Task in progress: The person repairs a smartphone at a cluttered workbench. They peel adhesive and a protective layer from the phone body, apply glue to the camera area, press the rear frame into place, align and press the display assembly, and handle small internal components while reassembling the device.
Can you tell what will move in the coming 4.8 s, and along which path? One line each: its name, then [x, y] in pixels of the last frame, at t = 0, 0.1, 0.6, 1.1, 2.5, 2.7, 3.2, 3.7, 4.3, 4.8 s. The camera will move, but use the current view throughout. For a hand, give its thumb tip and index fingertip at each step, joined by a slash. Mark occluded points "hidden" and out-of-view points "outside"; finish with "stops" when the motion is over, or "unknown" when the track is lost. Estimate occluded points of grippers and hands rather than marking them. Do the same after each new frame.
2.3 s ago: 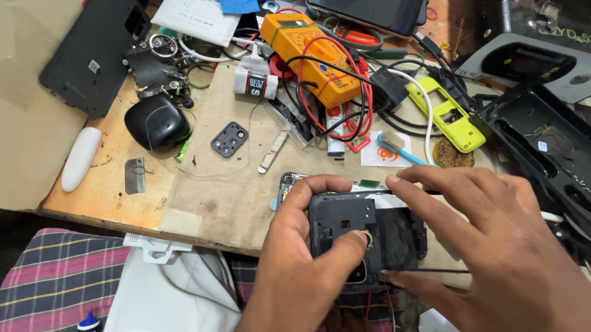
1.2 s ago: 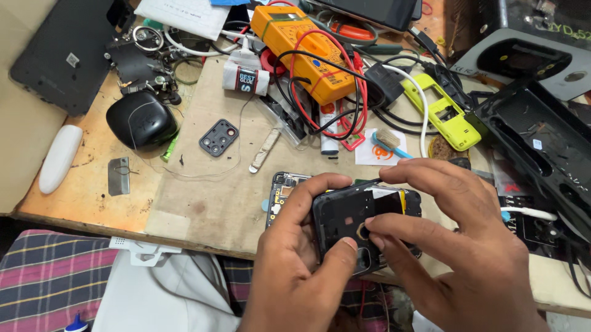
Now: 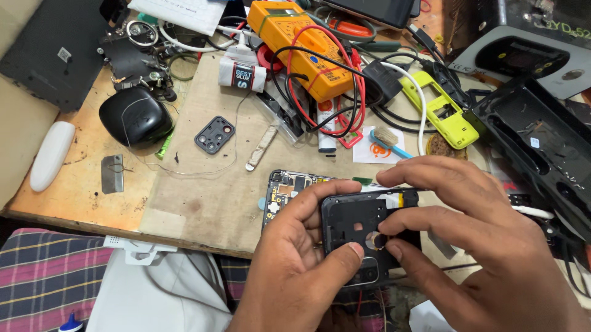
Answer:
black phone rear frame with camera cover: [388, 235] [389, 235] [388, 232] [386, 236] [401, 232] [403, 228] [391, 218] [387, 232] [383, 227] [381, 226]
left hand: [361, 252]/[359, 190] [362, 252]/[362, 190] [358, 251]/[356, 187] [354, 255]/[352, 191] [372, 242]/[374, 193] [373, 236]/[373, 190] [350, 224]/[341, 175] [360, 235]/[347, 187] [356, 233]/[349, 190] [352, 224]/[346, 185]
right hand: [395, 251]/[394, 227] [396, 252]/[393, 228] [393, 252]/[399, 226] [390, 254]/[393, 230] [407, 241]/[402, 222] [412, 235]/[406, 217] [407, 260]/[420, 172] [419, 257]/[410, 190] [394, 271]/[397, 193] [390, 268]/[392, 190]

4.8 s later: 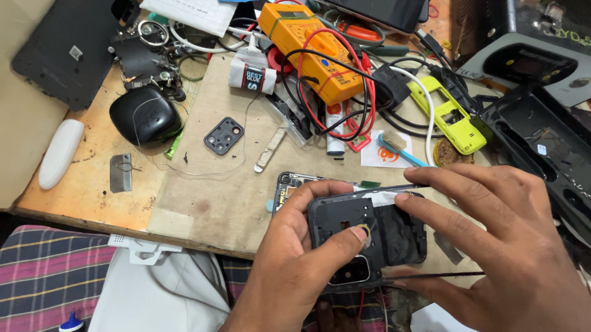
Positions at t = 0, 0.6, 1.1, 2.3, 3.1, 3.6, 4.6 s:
black phone rear frame with camera cover: [390, 234] [389, 235] [389, 236] [326, 240] [325, 226] [347, 215] [322, 230]
left hand: [359, 232]/[352, 191] [364, 246]/[356, 194] [363, 243]/[355, 199] [273, 287]/[276, 196] [272, 275]/[279, 191] [303, 235]/[289, 191] [277, 274]/[282, 213]
right hand: [398, 280]/[402, 196] [401, 281]/[406, 199] [400, 279]/[407, 199] [354, 297]/[357, 216] [347, 279]/[362, 186] [381, 237]/[380, 200] [320, 289]/[318, 255]

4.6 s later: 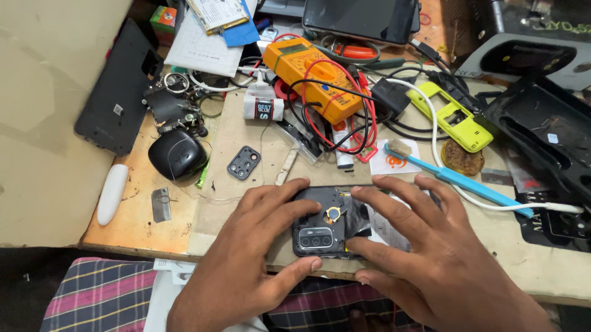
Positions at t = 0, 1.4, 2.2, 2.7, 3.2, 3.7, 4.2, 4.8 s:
black phone rear frame with camera cover: [356, 221] [349, 212] [294, 176] [293, 179] [328, 190] [336, 192] [334, 180] [334, 182]
left hand: [317, 268]/[315, 209] [312, 231]/[326, 201] [261, 190]/[269, 179] [262, 192]/[270, 182] [282, 206]/[293, 186] [288, 210]/[302, 186] [283, 194]/[296, 171] [284, 196]/[294, 163]
right hand: [361, 280]/[355, 246] [377, 239]/[364, 212] [324, 182]/[303, 145] [300, 224]/[283, 195] [319, 224]/[310, 206] [328, 214]/[326, 199] [325, 202]/[323, 193] [321, 212]/[315, 202]

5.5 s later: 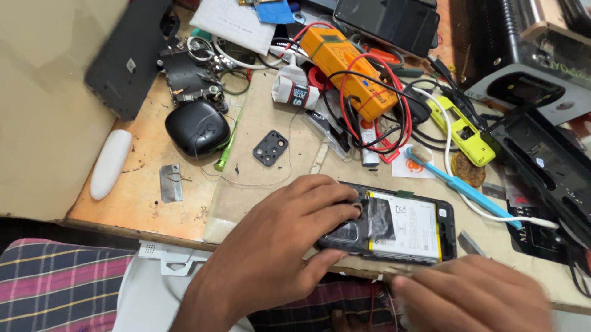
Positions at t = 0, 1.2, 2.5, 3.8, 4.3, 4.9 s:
black phone rear frame with camera cover: [380, 219] [457, 217] [452, 215] [436, 202] [432, 207] [550, 267]
left hand: [341, 258]/[353, 212] [410, 261]/[400, 208] [390, 240]/[383, 221] [393, 246]/[386, 198] [378, 259]/[385, 165] [430, 284]/[470, 172]
right hand: [395, 290]/[397, 272] [413, 258]/[412, 233] [430, 266]/[423, 235] [408, 235]/[405, 199] [401, 253]/[398, 184] [466, 216]/[436, 150]

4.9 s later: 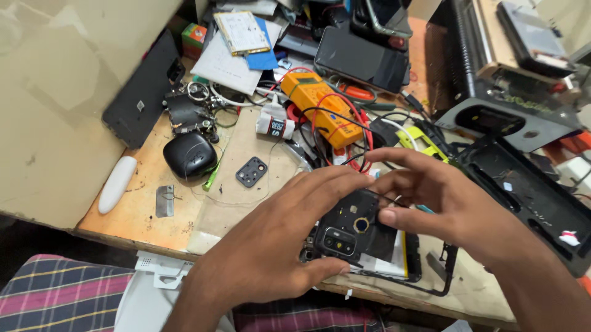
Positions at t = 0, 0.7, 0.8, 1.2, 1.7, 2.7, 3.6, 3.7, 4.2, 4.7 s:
black phone rear frame with camera cover: [380, 238] [441, 222] [429, 228] stops
opened smartphone with white battery: [374, 258] [374, 258] [374, 258] [355, 251] [364, 239] [360, 220] [354, 221] [355, 221] [361, 221] [367, 217]
left hand: [342, 274]/[362, 175] [318, 304]/[339, 215] [316, 304]/[339, 219] [312, 305]/[323, 238] [330, 263]/[327, 239] [339, 231]/[339, 220] [325, 232]/[326, 224] [325, 232]/[327, 224] [328, 228]/[326, 221] [331, 212]/[333, 205]
right hand: [384, 218]/[365, 163] [455, 204]/[480, 163] [422, 238]/[441, 186] [370, 311]/[366, 261] [396, 270]/[380, 238] [385, 225]/[376, 218] [357, 227]/[363, 224] [357, 230]/[358, 228] [355, 225]/[359, 224] [400, 235]/[373, 199]

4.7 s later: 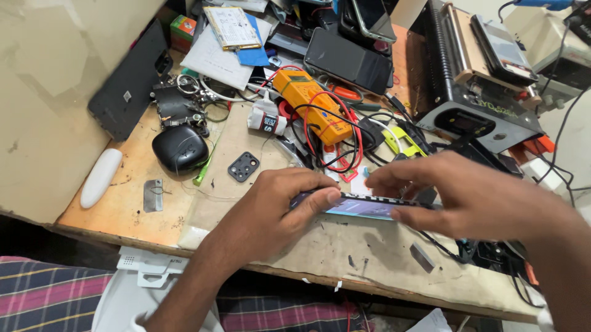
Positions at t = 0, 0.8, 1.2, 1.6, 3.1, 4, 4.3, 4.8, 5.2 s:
left hand: [333, 194]/[333, 189] [327, 173]/[330, 183] [328, 175]/[328, 188] [329, 180]/[334, 186] [336, 196]/[331, 206] [331, 191]/[331, 184] [333, 186]/[330, 188] [332, 183]/[327, 193] [333, 184]/[327, 194]
right hand: [395, 216]/[369, 184] [385, 214]/[386, 189] [386, 213]/[389, 185] [382, 220]/[392, 190] [332, 213]/[343, 142] [386, 223]/[390, 166] [400, 227]/[388, 188] [380, 216]/[383, 194] [391, 225]/[381, 192]

